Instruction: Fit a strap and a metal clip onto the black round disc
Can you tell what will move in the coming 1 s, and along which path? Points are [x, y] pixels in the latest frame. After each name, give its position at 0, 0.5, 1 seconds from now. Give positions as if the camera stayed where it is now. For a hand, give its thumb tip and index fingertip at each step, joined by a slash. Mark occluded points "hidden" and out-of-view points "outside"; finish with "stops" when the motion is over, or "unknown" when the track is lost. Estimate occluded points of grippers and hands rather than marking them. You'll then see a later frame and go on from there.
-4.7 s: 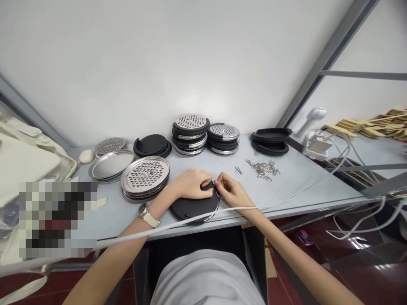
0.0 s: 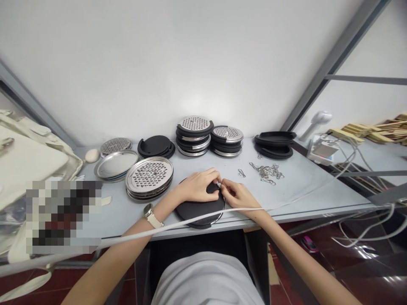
right hand: [221, 187]/[227, 194] [221, 186]/[220, 193] [221, 186]/[219, 192]

